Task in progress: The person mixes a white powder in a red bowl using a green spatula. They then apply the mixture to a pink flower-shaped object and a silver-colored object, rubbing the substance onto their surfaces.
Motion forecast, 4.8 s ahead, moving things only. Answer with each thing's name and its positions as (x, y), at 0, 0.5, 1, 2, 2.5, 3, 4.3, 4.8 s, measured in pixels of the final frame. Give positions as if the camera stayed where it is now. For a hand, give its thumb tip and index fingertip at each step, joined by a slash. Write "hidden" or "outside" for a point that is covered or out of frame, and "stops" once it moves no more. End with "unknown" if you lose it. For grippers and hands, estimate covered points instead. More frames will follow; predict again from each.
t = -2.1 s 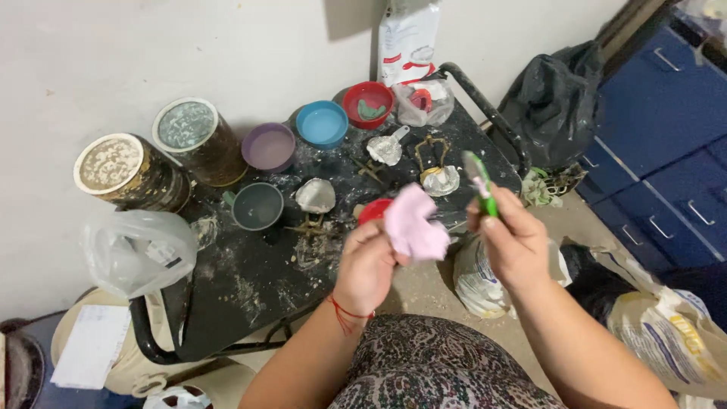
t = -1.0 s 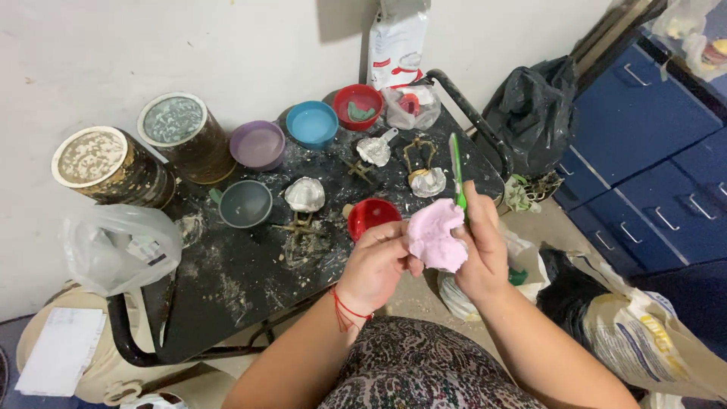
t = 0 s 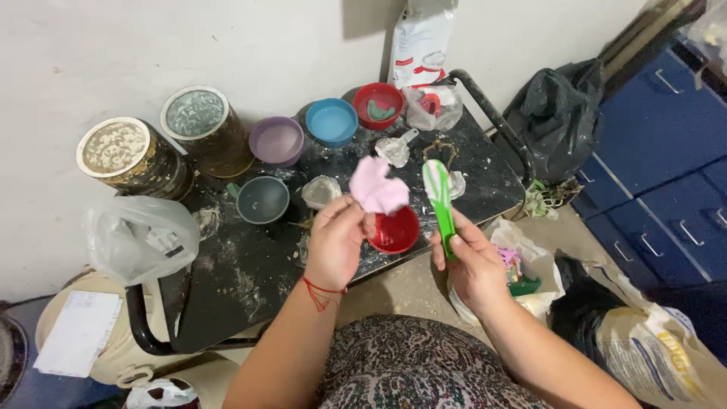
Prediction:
metal dental impression tray with pink paste: (377, 189) (413, 223) (372, 195) (429, 201) (543, 185) (542, 226) (553, 248) (550, 251)
green spatula: (442, 208) (437, 205) (402, 228) (408, 222) stops
left hand: (359, 205)/(368, 208) (394, 234)/(399, 237) (361, 217)/(362, 220) (434, 222)/(425, 229) (394, 177)/(396, 173) (369, 107)/(372, 113) (374, 87)/(380, 87) (363, 79)/(374, 74)
right hand: (454, 243)/(446, 209) (438, 243)/(441, 208) (424, 241)/(410, 226) (431, 217)/(436, 216) (538, 203)/(543, 199) (550, 245)/(550, 244) (565, 271)/(562, 269) (562, 271)/(563, 274)

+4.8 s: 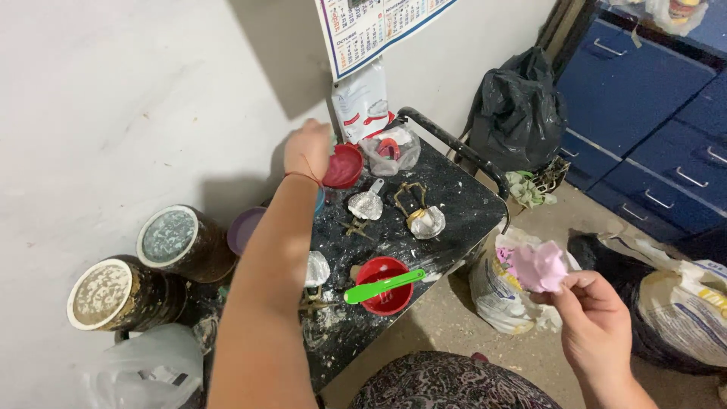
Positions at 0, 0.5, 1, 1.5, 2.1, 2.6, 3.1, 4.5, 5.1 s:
metal dental impression tray with pink paste: (538, 267) (457, 227) (371, 252) (370, 256) (390, 257) (393, 265) (402, 283) (417, 296) (409, 291)
green dental model: hidden (382, 224) (393, 255) (385, 260) hidden hidden (380, 288) (392, 297) (386, 295)
left hand: (314, 148)/(323, 140) (350, 210)/(368, 204) (406, 274)/(374, 218) (399, 271)/(371, 229) (403, 277)/(374, 231) (394, 275)/(390, 253) (395, 303)/(378, 278) (401, 314)/(386, 289) (395, 307)/(382, 286)
right hand: (556, 285)/(558, 288) (472, 240)/(477, 238) (389, 253)/(390, 252) (385, 258)/(389, 255) (399, 269)/(397, 269) (407, 314)/(408, 298) (414, 338)/(403, 325) (430, 311)/(421, 275) (424, 306)/(422, 269)

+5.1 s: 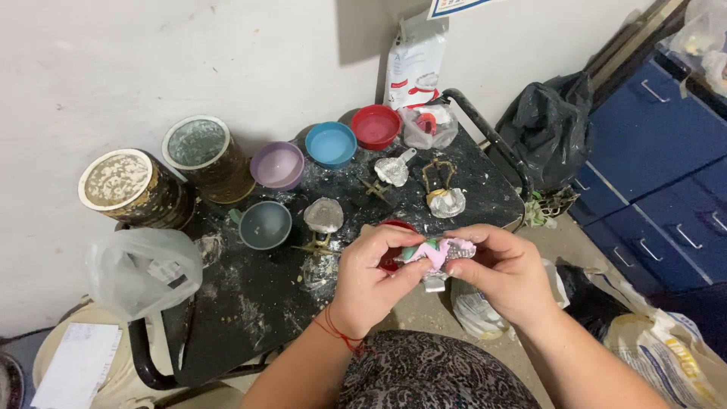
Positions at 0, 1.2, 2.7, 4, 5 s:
metal dental impression tray with pink paste: (440, 251) (442, 246) (428, 246) (439, 235) (445, 235)
green dental model: (413, 251) (441, 262) (435, 265) (448, 255) (425, 264)
left hand: (427, 259)/(419, 237) (461, 275)/(442, 235) (445, 278)/(437, 223) (466, 261)/(441, 220) (465, 246)/(440, 221)
right hand: (445, 271)/(452, 236) (486, 208)/(447, 212) (481, 345)/(543, 243) (487, 329)/(567, 252) (453, 316)/(468, 307)

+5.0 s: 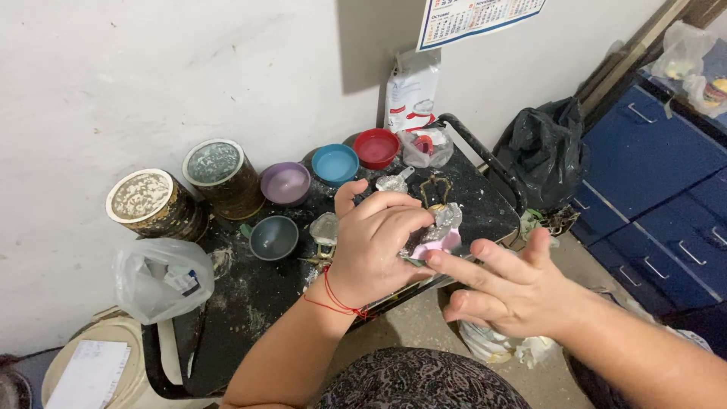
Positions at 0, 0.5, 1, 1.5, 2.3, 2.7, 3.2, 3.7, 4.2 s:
metal dental impression tray with pink paste: (433, 236) (435, 231) (441, 216) (433, 222) (428, 209) (416, 200) (429, 215) (416, 228) (431, 251)
green dental model: (416, 262) (421, 252) hidden hidden (430, 229) (416, 221) (421, 237) (427, 254) (434, 273)
left hand: (451, 245)/(428, 223) (444, 233)/(432, 210) (425, 211)/(428, 204) (444, 225)/(431, 199) (402, 215)/(420, 190) (412, 204)/(408, 185) (416, 221)/(422, 199) (445, 234)/(415, 206) (445, 285)/(429, 230)
right hand: (446, 316)/(454, 299) (470, 330)/(503, 264) (420, 336)/(481, 269) (466, 329)/(534, 256) (400, 333)/(477, 259) (408, 332)/(452, 239) (421, 339)/(462, 289) (444, 335)/(455, 249) (454, 286)/(504, 209)

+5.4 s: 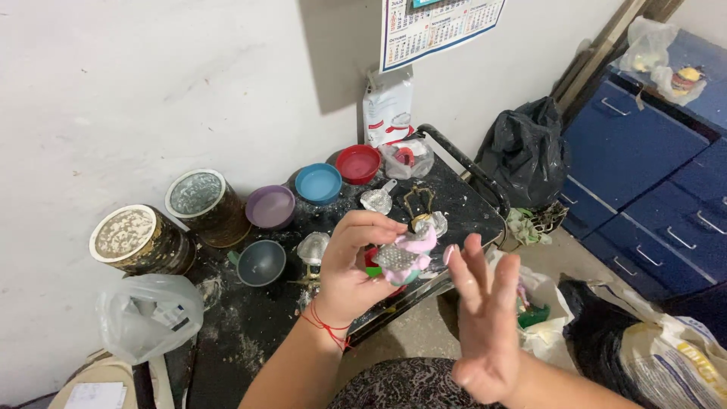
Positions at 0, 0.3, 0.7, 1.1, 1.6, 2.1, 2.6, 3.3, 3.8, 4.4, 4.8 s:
metal dental impression tray with pink paste: (404, 254) (411, 251) (410, 234) (410, 231) (310, 243) (260, 333) (266, 309) (258, 314) stops
green spatula: (374, 270) (374, 270) (374, 270) (374, 270) (374, 270) (374, 270) (374, 270) (291, 273) (355, 258) (358, 255) (383, 256)
green dental model: (409, 277) (425, 271) (420, 262) (415, 254) hidden hidden hidden hidden hidden hidden hidden
left hand: (414, 266)/(395, 238) (416, 256)/(399, 233) (390, 244)/(391, 222) (396, 239)/(394, 217) (307, 253)/(289, 242) (252, 354)/(251, 332) (259, 324)/(262, 305) (352, 316)/(343, 272) (408, 293)/(395, 237) (344, 262)/(350, 242) (341, 279)/(337, 263)
right hand: (461, 367)/(512, 257) (451, 384)/(496, 266) (425, 347)/(488, 269) (444, 324)/(522, 247) (463, 285)/(505, 227) (416, 304)/(406, 254) (412, 295)/(389, 282) (406, 292)/(390, 277) (421, 310)/(412, 277) (420, 271)/(402, 255) (434, 282)/(433, 295)

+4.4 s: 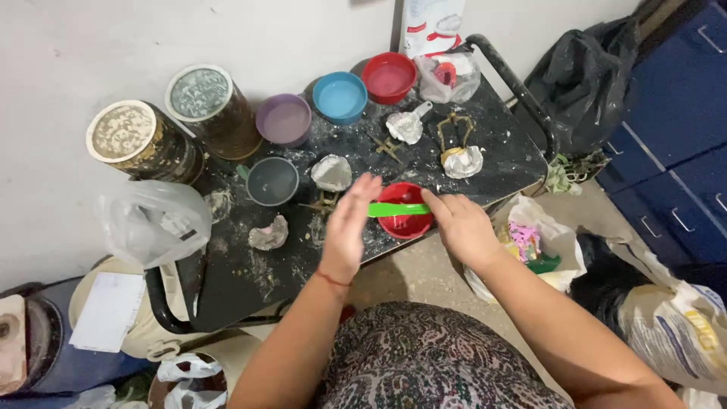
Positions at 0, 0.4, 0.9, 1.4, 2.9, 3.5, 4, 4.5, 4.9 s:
green spatula: (407, 209) (437, 213) (444, 215) (441, 216) (452, 233) (428, 217) (467, 223) (429, 206) (460, 217)
left hand: (364, 196)/(372, 174) (359, 213)/(355, 195) (398, 219)/(387, 191) (428, 241)/(395, 175) (417, 219)/(411, 169) (425, 227)/(410, 170) (429, 239)/(410, 174) (425, 226)/(393, 174) (430, 233)/(396, 174)
right hand: (443, 213)/(426, 193) (458, 226)/(454, 240) (452, 244)/(447, 233) (453, 245)/(443, 230) (493, 256)/(468, 239) (434, 217)/(435, 226) (486, 231)/(486, 240) (439, 230)/(446, 227) (472, 243)/(471, 232)

